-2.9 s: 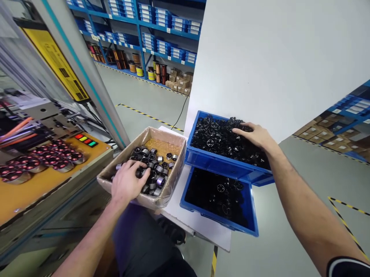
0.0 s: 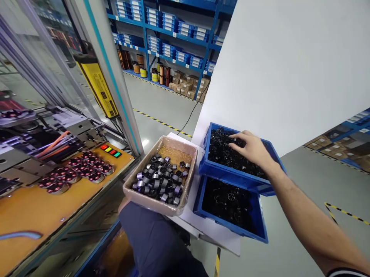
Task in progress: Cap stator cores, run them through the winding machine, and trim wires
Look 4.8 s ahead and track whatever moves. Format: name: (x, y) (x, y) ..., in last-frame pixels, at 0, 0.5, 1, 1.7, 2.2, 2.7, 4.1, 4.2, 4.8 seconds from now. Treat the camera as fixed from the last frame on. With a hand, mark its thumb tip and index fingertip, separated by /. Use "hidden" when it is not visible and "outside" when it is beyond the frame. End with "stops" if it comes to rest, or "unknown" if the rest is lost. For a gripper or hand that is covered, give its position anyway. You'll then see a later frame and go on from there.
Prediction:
blue-handled wire cutters: (14, 235) (14, 235) (14, 235) outside (164, 188) (157, 192) stops
copper-wound stator: hidden (12, 123) (12, 123) (12, 123) (12, 123) hidden outside outside (87, 190)
copper-wound stator: hidden outside outside outside outside hidden outside (9, 224) (67, 208)
right hand: (228, 143)/(227, 139) (217, 179)/(216, 180) (202, 229)/(205, 229) outside (158, 186)/(167, 188) (128, 170)/(141, 169) outside/(3, 115) outside (82, 196)/(81, 196)

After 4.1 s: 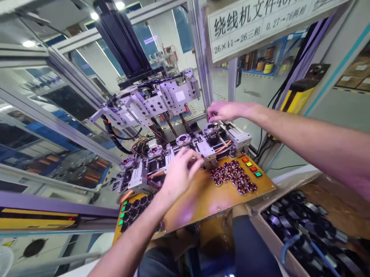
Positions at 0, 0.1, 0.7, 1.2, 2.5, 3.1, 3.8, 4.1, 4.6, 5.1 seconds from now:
copper-wound stator: (212, 116) (213, 120) (234, 187) hidden hidden hidden hidden hidden hidden hidden
copper-wound stator: (193, 162) (205, 185) (220, 190) hidden hidden hidden hidden hidden hidden hidden
copper-wound stator: (155, 151) (155, 151) (155, 151) (155, 151) (150, 152) (234, 197) hidden hidden hidden hidden
copper-wound stator: (128, 162) (128, 162) (128, 162) (128, 162) (112, 169) (222, 201) hidden hidden hidden hidden
left hand: (201, 159)/(199, 163) (207, 187)/(207, 190) (221, 199)/(221, 193) (155, 188)/(151, 182) (115, 167)/(117, 168) (227, 203)/(227, 203) (248, 250)/(247, 246) (330, 232)/(321, 203) (329, 233)/(324, 199) (318, 229)/(329, 206)
right hand: (209, 122)/(211, 120) (211, 126)/(214, 123) (231, 189)/(231, 190) (190, 184)/(187, 183) (154, 162)/(157, 158) (234, 200)/(233, 200) (351, 219)/(365, 217) (337, 217)/(351, 215) (331, 217)/(340, 216) (329, 213)/(338, 215)

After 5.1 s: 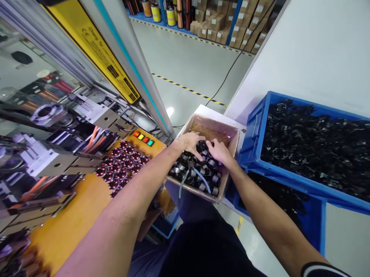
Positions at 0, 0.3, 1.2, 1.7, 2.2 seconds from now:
handful of black-capped stator cores: (201, 146) (204, 144) (208, 135) (205, 146) (195, 155)
left hand: (201, 161)/(205, 141) (204, 158)/(205, 136) (210, 133)/(211, 124) (205, 137)/(203, 131) (190, 146)/(197, 145)
right hand: (205, 145)/(210, 143) (205, 140)/(209, 140) (213, 130)/(211, 129) (210, 144)/(215, 136) (222, 146)/(219, 141)

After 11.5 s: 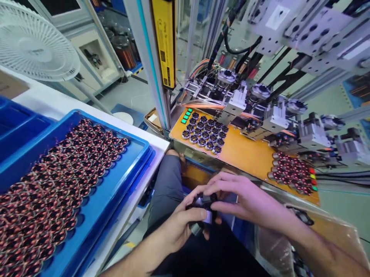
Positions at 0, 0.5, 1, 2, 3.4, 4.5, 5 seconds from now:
handful of black-capped stator cores: (201, 212) (205, 221) (205, 216) (205, 202) (206, 186) (211, 191) (201, 194)
black-capped stator core: (212, 199) (246, 181) (232, 132) stops
black-capped stator core: hidden hidden hidden (232, 178) (230, 138) stops
black-capped stator core: hidden hidden hidden hidden (222, 175) (228, 145) (228, 145)
black-capped stator core: hidden hidden hidden hidden hidden (220, 182) (227, 152)
left hand: (210, 213)/(214, 188) (213, 219)/(214, 205) (213, 219)/(205, 198) (207, 192)/(204, 190) (211, 174)/(207, 175) (217, 174)/(215, 180) (203, 184)/(196, 185)
right hand: (209, 210)/(201, 200) (241, 186)/(243, 171) (232, 174)/(234, 162) (231, 186)/(238, 186) (221, 178)/(222, 170) (219, 185)/(222, 175) (224, 154)/(231, 151)

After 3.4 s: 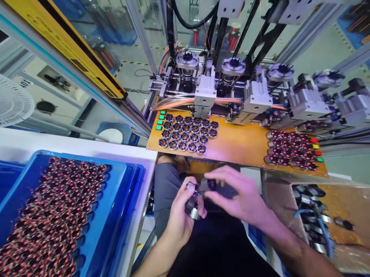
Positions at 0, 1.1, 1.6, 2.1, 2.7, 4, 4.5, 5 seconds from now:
handful of black-capped stator cores: (194, 201) (199, 206) (194, 206) (202, 207) hidden hidden hidden hidden
black-capped stator core: (207, 185) (212, 141) stops
black-capped stator core: hidden (207, 193) (213, 150) stops
black-capped stator core: hidden hidden hidden (214, 184) (227, 139) stops
black-capped stator core: hidden hidden hidden (202, 209) (201, 196) (208, 200) (232, 156) (225, 145)
left hand: (195, 186)/(195, 184) (200, 186)/(204, 188) (192, 196)/(189, 194) (205, 191)/(202, 186) (213, 200)/(200, 180) (220, 214)/(205, 197) (153, 119)/(156, 117) (167, 116)/(172, 116)
right hand: (207, 189)/(205, 179) (205, 199)/(204, 188) (209, 154)/(216, 147) (216, 189)/(214, 179) (211, 195)/(215, 175) (213, 199)/(214, 183) (227, 156)/(231, 143) (219, 148)/(227, 141)

